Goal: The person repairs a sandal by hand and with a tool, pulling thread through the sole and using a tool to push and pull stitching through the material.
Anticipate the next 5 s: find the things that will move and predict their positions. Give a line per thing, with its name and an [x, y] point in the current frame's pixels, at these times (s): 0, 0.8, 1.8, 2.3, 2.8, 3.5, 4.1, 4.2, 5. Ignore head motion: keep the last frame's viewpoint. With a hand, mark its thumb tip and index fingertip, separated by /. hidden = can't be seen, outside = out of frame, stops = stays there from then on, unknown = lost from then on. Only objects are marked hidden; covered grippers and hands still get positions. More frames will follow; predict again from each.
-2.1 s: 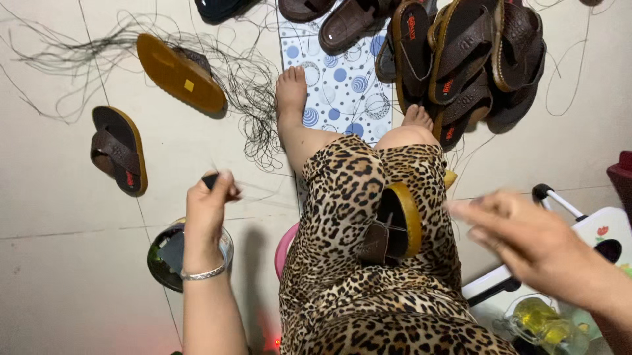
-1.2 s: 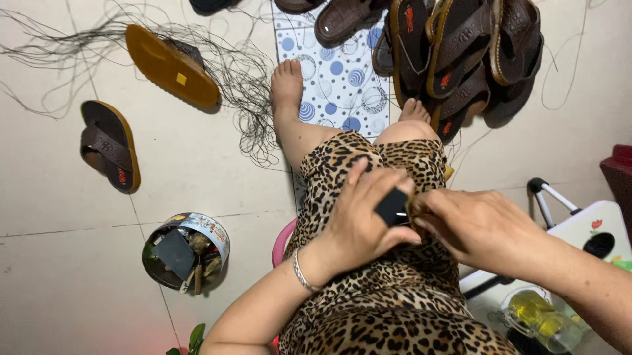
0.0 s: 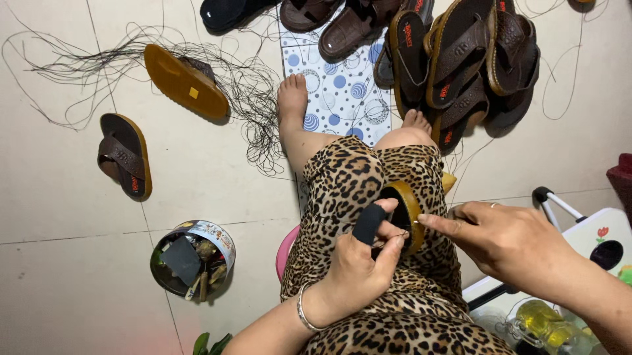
wooden-handled stitching awl: [450, 217] hidden hidden hidden [475, 204] [468, 215] [421, 215] [419, 218] hidden
black stitching thread: [403, 235] [422, 224] [395, 222] [444, 218] [495, 168] [400, 218] [394, 209] [401, 212] [386, 221]
left hand: [400, 237]/[391, 201] [401, 219]/[406, 181] [371, 245]/[351, 255] [254, 153]/[283, 159] [346, 225]/[348, 200] [420, 236]/[398, 181] [405, 238]/[394, 233] [408, 253]/[416, 239] [365, 192]/[369, 182]
right hand: [460, 234]/[426, 216] [492, 240]/[451, 210] [579, 182]/[548, 171] [449, 230]/[439, 249] [472, 222]/[455, 198] [482, 237]/[427, 210] [451, 224]/[423, 199] [451, 228]/[425, 202] [463, 240]/[461, 252]

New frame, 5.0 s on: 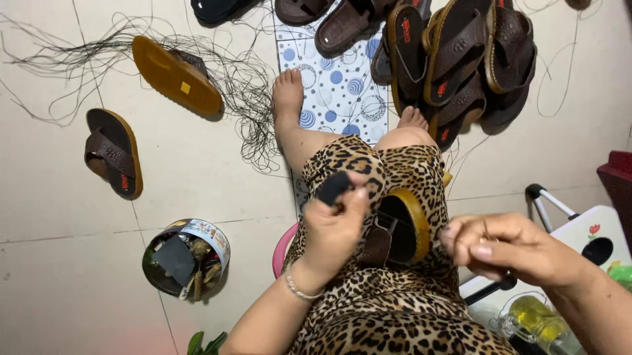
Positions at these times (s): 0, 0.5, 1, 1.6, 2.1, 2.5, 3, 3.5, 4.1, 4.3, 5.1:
brown sandal with tan sole: [399, 229] [399, 229] [399, 229] [387, 243] [412, 239] [416, 235] [429, 224] [417, 221] stops
wooden-handled stitching awl: hidden hidden hidden hidden hidden hidden [481, 246] [425, 233] [430, 235] [436, 235] hidden
black stitching thread: [389, 225] [476, 200] [387, 214] [282, 198] [277, 235] [408, 253] [407, 239] [407, 226] [404, 228] [418, 235] [450, 250]
left hand: [369, 196]/[373, 185] [364, 245]/[362, 253] [248, 140]/[275, 147] [241, 182]/[253, 199] [239, 226]/[246, 239] [379, 251]/[354, 202] [437, 252]/[422, 195] [421, 251]/[401, 247] [405, 264]/[403, 272] [422, 278]/[425, 271] [433, 242]/[430, 212]
right hand: [467, 246]/[464, 257] [588, 136]/[601, 132] [450, 205]/[439, 239] [415, 234]/[413, 199] [439, 244]/[463, 216] [471, 266]/[452, 241] [500, 262]/[444, 233] [443, 245]/[440, 223] [448, 245]/[437, 223] [445, 245]/[439, 221] [476, 250]/[464, 256]

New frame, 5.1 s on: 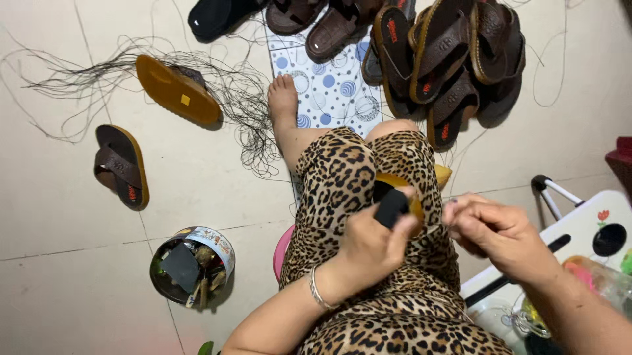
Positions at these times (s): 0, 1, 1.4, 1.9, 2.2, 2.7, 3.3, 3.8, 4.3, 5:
brown sandal with tan sole: [397, 193] [397, 193] [397, 193] [397, 193] [397, 193] [401, 192] [412, 210] [412, 207] [415, 196] [418, 196]
black stitching thread: [433, 228] [384, 207] [378, 205] [263, 193] [387, 213] hidden hidden hidden hidden hidden
left hand: [414, 220]/[408, 190] [301, 193]/[331, 188] [276, 159]/[295, 166] [229, 177]/[228, 190] [375, 215]/[347, 167] [420, 221]/[395, 172] [420, 229]/[397, 178] [418, 220]/[392, 169] [421, 213]/[392, 164] [421, 210]/[395, 157]
right hand: [460, 227]/[449, 235] [427, 232]/[415, 199] [448, 174]/[451, 211] [464, 232]/[433, 201] [460, 231]/[421, 205] [459, 223]/[426, 205] outside outside outside outside

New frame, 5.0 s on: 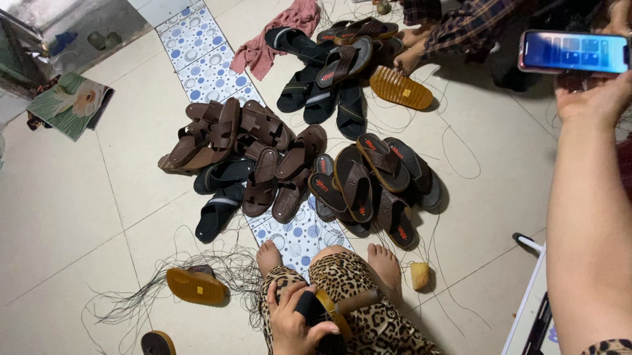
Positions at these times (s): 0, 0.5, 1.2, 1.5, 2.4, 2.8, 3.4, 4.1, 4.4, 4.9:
smartphone in black clamp mount: [575, 53] [538, 156] [491, 232] [493, 251] [468, 336] [471, 339] [466, 315] [464, 325] [464, 328] [457, 309]
left hand: [338, 326]/[316, 288] [338, 327]/[315, 293] [325, 336]/[305, 304] outside [407, 318]/[409, 296] [409, 327]/[407, 295] [437, 344]/[413, 302] [402, 323]/[401, 295] [406, 327]/[402, 294] [431, 344]/[408, 300]
right hand: outside/[603, 40] [605, 147]/[571, 130] [546, 205]/[522, 209] [546, 221]/[519, 224] [497, 318]/[472, 299] [500, 324]/[477, 308] [487, 288]/[473, 271] [495, 301]/[474, 283] [497, 309]/[477, 289] [485, 279]/[472, 269]

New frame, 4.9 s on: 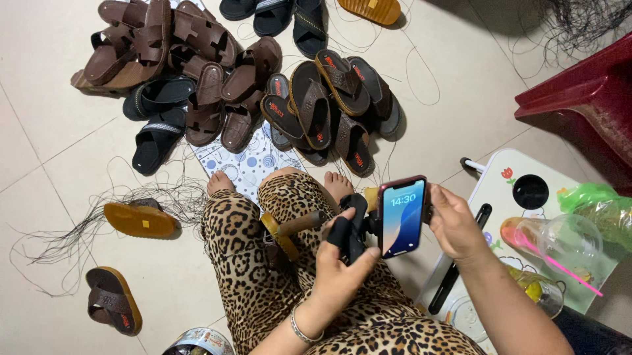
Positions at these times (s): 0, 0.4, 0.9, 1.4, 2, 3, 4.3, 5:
smartphone in black clamp mount: [402, 217] [398, 219] [398, 219] [398, 220] [391, 219] [384, 205] stops
left hand: [375, 249]/[355, 212] [375, 250]/[355, 215] [378, 253]/[358, 216] [376, 251]/[355, 215] [360, 239]/[347, 209] [348, 230]/[330, 202] [353, 233]/[333, 204] [357, 235]/[338, 205]
right hand: [431, 191]/[420, 184] [402, 219]/[402, 186] [403, 208]/[402, 190] [403, 204]/[400, 189] [407, 204]/[399, 186] [397, 239]/[413, 186] [393, 231]/[410, 186] [396, 208]/[406, 177]

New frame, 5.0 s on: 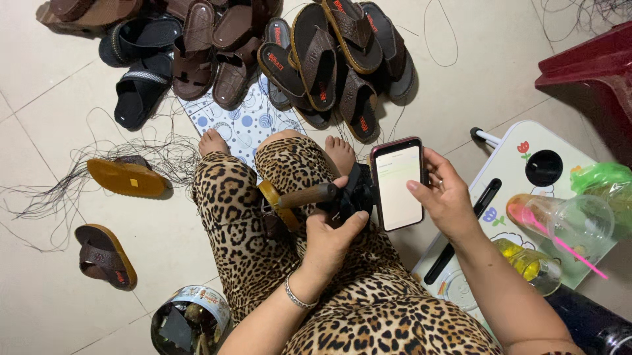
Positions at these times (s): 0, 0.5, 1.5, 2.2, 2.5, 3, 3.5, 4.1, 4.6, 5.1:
smartphone in black clamp mount: [399, 184] [398, 185] [397, 185] [397, 184] [397, 184] [395, 185] [392, 184] [391, 184] [386, 177] [385, 177]
left hand: [366, 212]/[346, 177] [363, 208]/[343, 176] [356, 205]/[340, 175] [365, 211]/[346, 178] [364, 211]/[346, 178] [359, 206]/[344, 177] [357, 206]/[342, 177] [354, 205]/[339, 177] [347, 203]/[331, 177] [346, 203]/[331, 178]
right hand: [410, 184]/[422, 150] [405, 180]/[418, 150] [410, 179]/[416, 151] [395, 187]/[418, 153] [391, 186]/[417, 152] [404, 179]/[414, 151] [391, 193]/[414, 149] [405, 186]/[412, 152] [405, 212]/[414, 163] [403, 215]/[415, 162]

